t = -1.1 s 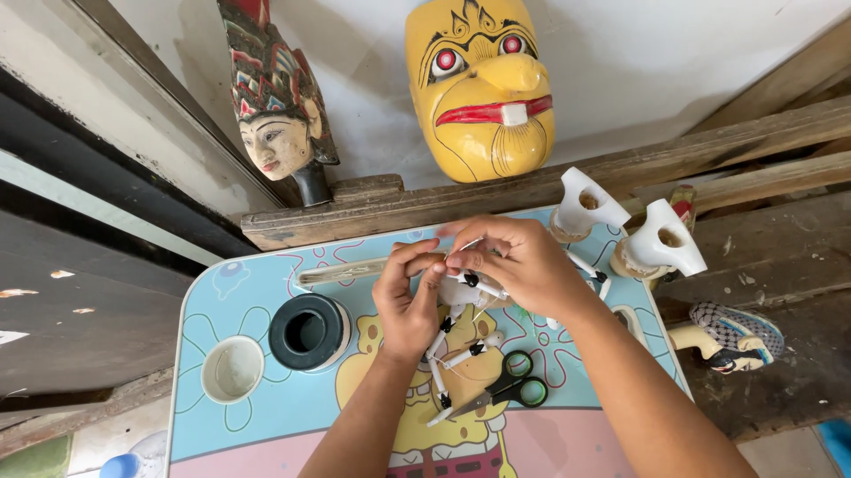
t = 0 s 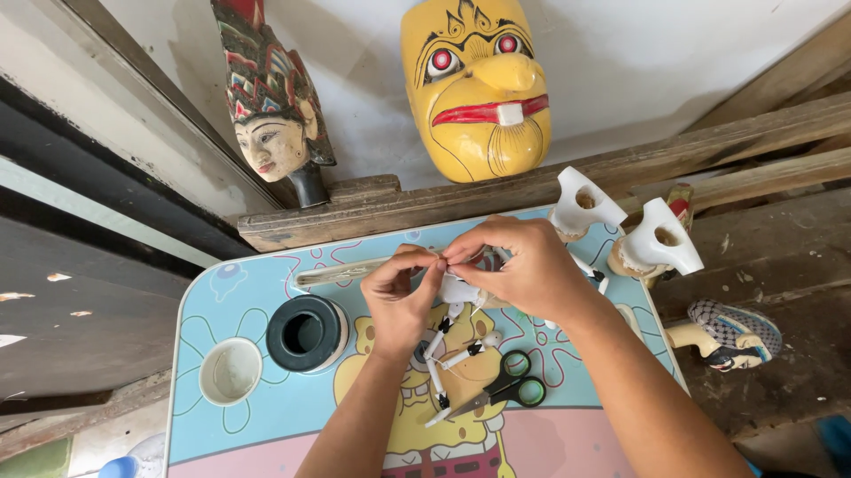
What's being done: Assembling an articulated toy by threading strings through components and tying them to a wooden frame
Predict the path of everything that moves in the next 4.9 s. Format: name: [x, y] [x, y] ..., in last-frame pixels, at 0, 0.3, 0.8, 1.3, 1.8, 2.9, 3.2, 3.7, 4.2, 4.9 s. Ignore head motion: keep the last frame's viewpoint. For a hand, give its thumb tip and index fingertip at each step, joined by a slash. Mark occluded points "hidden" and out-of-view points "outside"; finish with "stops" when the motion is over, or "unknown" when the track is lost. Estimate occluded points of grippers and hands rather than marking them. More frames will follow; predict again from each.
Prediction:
white and black jointed puppet arm with string: [476, 302] [476, 307] [475, 299] [475, 292] [476, 294] [477, 293] [472, 295] [471, 290] [464, 288] [446, 293]
left hand: [449, 260]/[445, 257] [438, 263]/[419, 265] [434, 265]/[415, 279] [439, 261]/[422, 273] [445, 258]/[426, 271] [450, 257]/[427, 269] [444, 259]/[426, 269] [436, 263]/[419, 277] [420, 260]/[399, 292] [423, 262]/[404, 259]
right hand: [454, 269]/[446, 256] [446, 282]/[431, 258] [449, 276]/[435, 260] [465, 251]/[451, 257] [458, 257]/[451, 258] [464, 261]/[451, 253] [471, 249]/[461, 245] [483, 237]/[476, 231] [483, 235]/[476, 232] [468, 268]/[458, 226]

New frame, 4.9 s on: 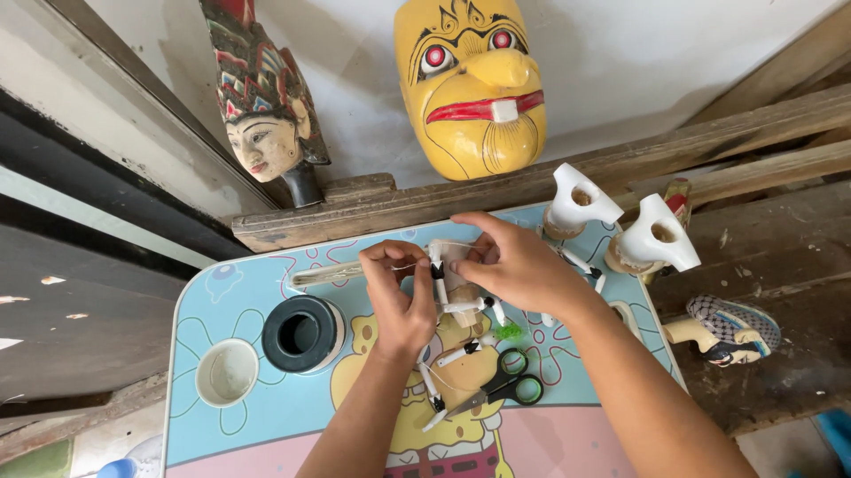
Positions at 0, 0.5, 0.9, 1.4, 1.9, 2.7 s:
white wooden puppet torso: [456, 279] [461, 263] [463, 255] [449, 242] [440, 234] [432, 239]
white and black jointed puppet arm with string: [443, 292] [461, 287] [472, 290] [491, 300] [485, 241] [483, 244]
left hand: [419, 262]/[400, 259] [443, 259]/[414, 258] [460, 278]/[422, 266] [416, 267]/[395, 226] [434, 260]/[393, 215] [421, 279]/[396, 218]
right hand: [464, 268]/[454, 225] [454, 253]/[447, 234] [449, 241]/[469, 238] [460, 260]/[453, 229] [462, 243]/[445, 216] [449, 256]/[444, 216]

